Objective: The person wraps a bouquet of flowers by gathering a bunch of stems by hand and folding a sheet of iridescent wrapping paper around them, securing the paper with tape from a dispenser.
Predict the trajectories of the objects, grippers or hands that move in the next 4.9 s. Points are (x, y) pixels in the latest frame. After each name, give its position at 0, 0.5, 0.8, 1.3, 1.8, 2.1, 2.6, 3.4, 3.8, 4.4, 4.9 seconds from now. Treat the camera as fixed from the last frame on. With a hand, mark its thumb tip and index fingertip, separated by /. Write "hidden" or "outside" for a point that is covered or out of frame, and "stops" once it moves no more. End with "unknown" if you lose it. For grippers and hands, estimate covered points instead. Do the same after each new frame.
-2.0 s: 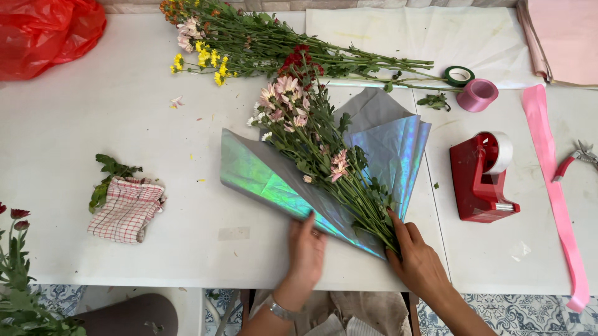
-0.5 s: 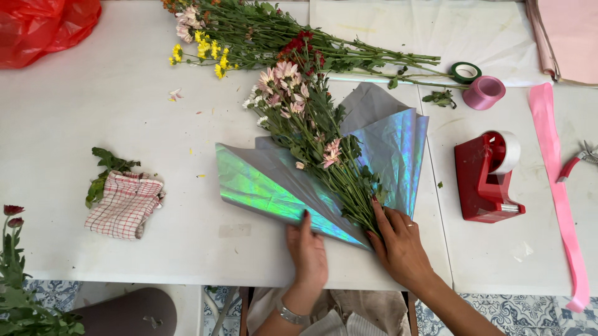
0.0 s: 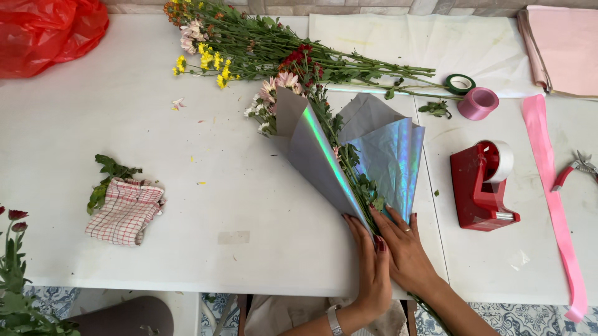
bouquet of mixed flowers: (322, 126) (291, 96) (291, 94) (287, 95) stops
iridescent wrapping paper: (344, 163) (347, 157) (349, 156) (350, 156) (347, 155) (334, 157) (327, 156) (326, 156) (327, 154) (326, 149) (330, 159)
left hand: (380, 246)/(353, 220) (392, 237)/(371, 205) (381, 232)/(380, 201) (381, 233)/(376, 198) (383, 234)/(376, 198) (382, 234)/(376, 198) (378, 238)/(375, 209) (315, 177)/(290, 165) (295, 148)/(266, 140) (348, 191)/(338, 159) (329, 165)/(318, 137)
right hand: (379, 240)/(371, 209) (382, 237)/(376, 210) (384, 235)/(379, 204) (408, 210)/(425, 181) (395, 183)/(394, 200) (377, 196)/(374, 168) (353, 203)/(344, 176) (342, 218)/(333, 187) (343, 216)/(330, 187) (345, 216)/(334, 191) (356, 232)/(352, 195)

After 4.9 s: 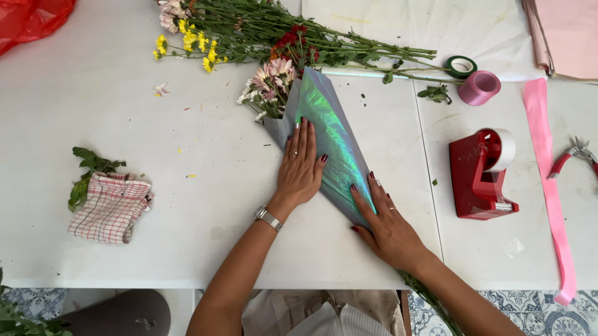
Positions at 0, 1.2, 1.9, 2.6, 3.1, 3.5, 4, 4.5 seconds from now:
bouquet of mixed flowers: (276, 84) (274, 80) (282, 72) (327, 39) (270, 63) (246, 113) (242, 123) (264, 60)
iridescent wrapping paper: (324, 149) (324, 152) (339, 152) (354, 155) (322, 169) (311, 200) (311, 204) (338, 158)
left hand: (324, 155)/(311, 125) (294, 163)/(293, 158) (313, 154)/(315, 162) (324, 164)/(322, 168) (319, 151)/(330, 149) (321, 155)/(334, 162) (329, 154)/(334, 164) (294, 144)/(329, 122)
right hand: (352, 225)/(348, 188) (354, 225)/(354, 179) (370, 221)/(380, 168) (370, 214)/(372, 174) (365, 237)/(370, 179) (353, 257)/(343, 218) (357, 255)/(339, 224) (382, 228)/(383, 185)

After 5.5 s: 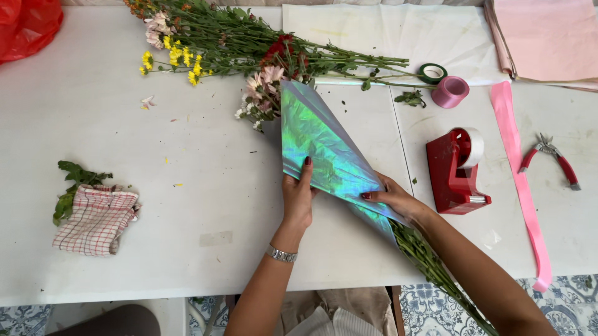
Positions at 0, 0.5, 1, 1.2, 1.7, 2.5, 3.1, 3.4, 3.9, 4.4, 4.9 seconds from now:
bouquet of mixed flowers: (271, 90) (268, 89) (267, 88) (265, 88) (270, 84) (271, 77) (267, 83) (270, 75) (276, 74) (249, 90) (227, 108)
iridescent wrapping paper: (327, 159) (315, 155) (313, 156) (312, 155) (318, 151) (327, 155) (334, 169) (331, 173) (343, 172) (327, 178) (316, 173)
left hand: (310, 161)/(308, 160) (303, 163)/(304, 159) (300, 174)/(292, 165) (299, 186)/(268, 157) (326, 175)/(302, 161) (314, 153)/(304, 145) (321, 148)/(306, 142) (320, 149)/(302, 142) (319, 132)/(302, 123) (285, 138)/(269, 131) (333, 220)/(335, 165)
right hand: (364, 196)/(358, 174) (333, 213)/(336, 171) (341, 198)/(318, 184) (342, 198)/(317, 185) (336, 197)/(329, 180) (335, 190)/(344, 148) (344, 184)/(338, 164) (339, 180)/(351, 140) (356, 178)/(351, 159) (334, 181)/(330, 172) (317, 173)/(314, 165)

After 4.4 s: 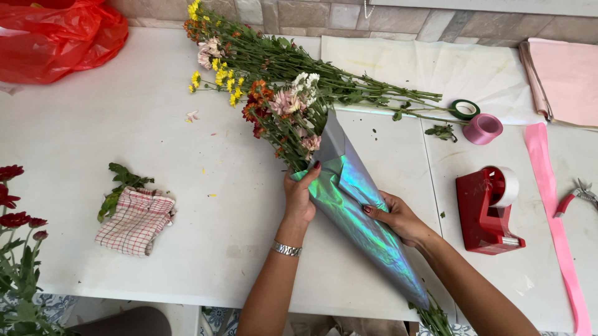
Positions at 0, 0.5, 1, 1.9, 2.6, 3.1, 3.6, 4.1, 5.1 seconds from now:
bouquet of mixed flowers: (292, 117) (271, 132) (275, 135) (283, 136) (279, 138) (272, 135) (253, 141) (247, 151) (256, 144)
iridescent wrapping paper: (357, 205) (348, 200) (351, 199) (352, 201) (352, 202) (351, 188) (342, 184) (339, 193) (330, 179)
left hand: (320, 163)/(305, 155) (361, 248)/(368, 194) (344, 219)/(359, 192) (355, 207)/(368, 197) (345, 207)/(359, 188) (387, 252)/(406, 232) (363, 235)/(376, 209) (344, 246)/(360, 222) (379, 207)/(363, 197)
right hand: (363, 209)/(359, 199) (348, 200)/(345, 191) (373, 212)/(371, 189) (399, 234)/(394, 213) (366, 204)/(362, 185) (384, 191)/(373, 186) (393, 183)/(379, 181) (374, 199)/(380, 183) (379, 205)/(374, 204)

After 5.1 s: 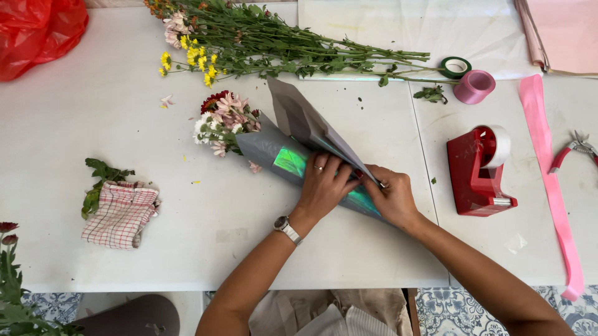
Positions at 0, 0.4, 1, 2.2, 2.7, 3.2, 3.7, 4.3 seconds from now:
bouquet of mixed flowers: (227, 123) (232, 117) (238, 110) (231, 89) (222, 77) (223, 74) (235, 73) (264, 83)
iridescent wrapping paper: (310, 154) (313, 150) (319, 150) (329, 149) (323, 151) (316, 147) (313, 148) (338, 161)
left hand: (362, 178)/(346, 169) (360, 168)/(354, 164) (346, 171)/(303, 144) (324, 133)/(292, 128) (311, 140)/(297, 130) (321, 141)/(307, 134) (306, 138)/(294, 135) (332, 152)/(321, 141)
right hand: (362, 176)/(357, 175) (366, 172)/(356, 157) (357, 174)/(341, 153) (351, 183)/(354, 137) (345, 173)/(344, 176) (325, 165)/(330, 165) (347, 197)/(345, 178) (513, 192)/(509, 199)

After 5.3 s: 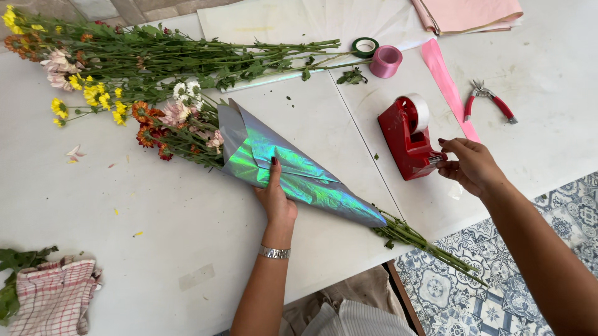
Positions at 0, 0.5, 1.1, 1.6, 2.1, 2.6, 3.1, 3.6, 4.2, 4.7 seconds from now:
strip of clear tape: hidden hidden (435, 157) (436, 162) (438, 185) (312, 180) (266, 176) stops
left hand: (278, 162)/(259, 161) (275, 162)/(260, 162) (273, 161)/(260, 161) (273, 163)/(261, 163) (277, 163)/(262, 161) (262, 161)/(256, 162) stops
right hand: (445, 144)/(438, 145) (446, 154)/(446, 161) (441, 165)/(447, 177) (437, 167)/(437, 173) (442, 182)/(440, 190) (313, 179)/(326, 186) (270, 179)/(280, 169) (271, 177)/(279, 170) (270, 176)/(277, 167) (270, 174)/(279, 173)

